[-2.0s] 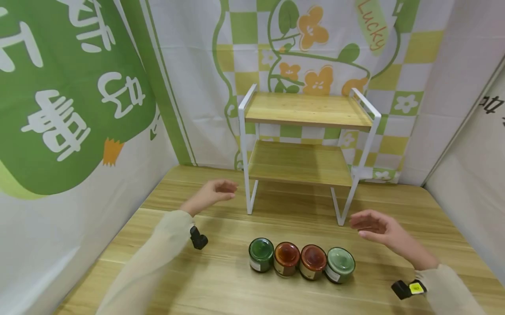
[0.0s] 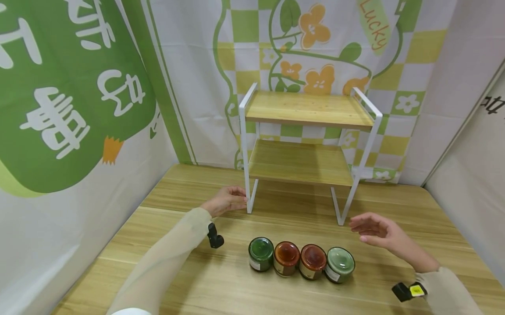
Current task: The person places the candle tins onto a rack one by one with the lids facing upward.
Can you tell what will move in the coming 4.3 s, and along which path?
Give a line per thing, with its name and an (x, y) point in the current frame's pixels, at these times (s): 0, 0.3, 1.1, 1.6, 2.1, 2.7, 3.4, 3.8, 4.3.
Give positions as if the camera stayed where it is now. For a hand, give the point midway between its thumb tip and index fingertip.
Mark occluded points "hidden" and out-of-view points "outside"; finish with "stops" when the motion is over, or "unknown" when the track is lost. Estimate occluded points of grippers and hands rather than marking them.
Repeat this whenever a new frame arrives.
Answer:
right hand: (347, 226) (348, 226) (346, 230) (342, 244) (336, 255) (332, 258) (329, 262) stops

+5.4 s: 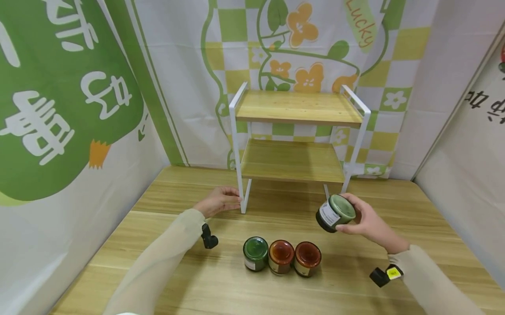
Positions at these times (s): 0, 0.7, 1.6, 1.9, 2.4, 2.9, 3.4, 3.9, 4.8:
pale green candle jar with black lid: (335, 213) (326, 195) (323, 192) (321, 190) (321, 190) (321, 187) (314, 166) (304, 110) (265, 85)
right hand: (326, 212) (314, 190) (313, 185) (313, 184) (312, 184) (313, 180) (307, 159) (296, 103) (258, 78)

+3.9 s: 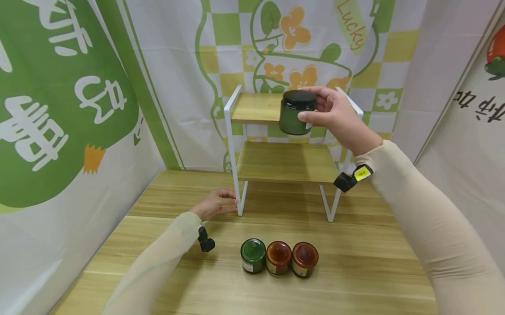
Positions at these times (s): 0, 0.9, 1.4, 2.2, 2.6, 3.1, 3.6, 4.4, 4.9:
pale green candle jar with black lid: (297, 112) (260, 87) (251, 97) stops
right hand: (290, 105) (253, 81) (243, 92) (243, 93) (243, 93) (243, 93) (256, 77) (306, 116) (311, 173)

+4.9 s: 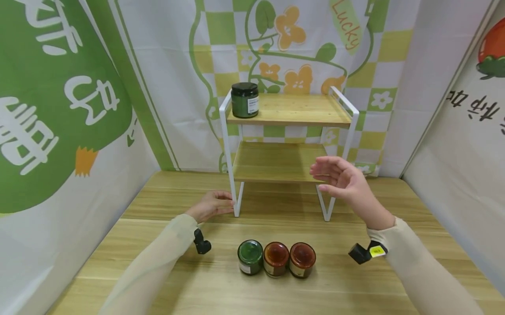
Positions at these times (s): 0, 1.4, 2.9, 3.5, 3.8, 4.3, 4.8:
amber candle jar with black lid: (301, 260) (301, 260) (301, 260) (302, 257) (305, 243) (315, 213) (314, 210)
right hand: (308, 173) (299, 247) (293, 259) (293, 256) (297, 241) (305, 211) (305, 203)

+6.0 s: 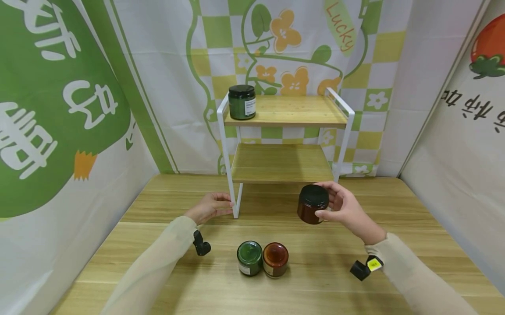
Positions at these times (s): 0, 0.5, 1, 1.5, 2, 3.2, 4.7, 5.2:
amber candle jar with black lid: (312, 204) (312, 197) (306, 182) (301, 152) (291, 120) (275, 89) (269, 102) (269, 102)
right hand: (306, 198) (306, 191) (300, 177) (296, 147) (285, 114) (269, 83) (261, 97) (261, 98)

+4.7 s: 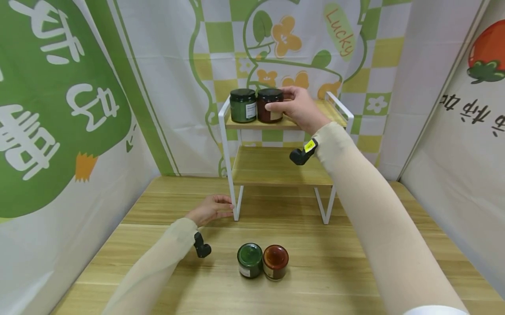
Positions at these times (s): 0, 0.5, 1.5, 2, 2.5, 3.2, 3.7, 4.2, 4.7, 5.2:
right hand: (262, 101) (262, 102) (276, 90) (294, 84) (303, 103) (309, 151) (294, 191) (285, 219) (279, 241) (275, 253)

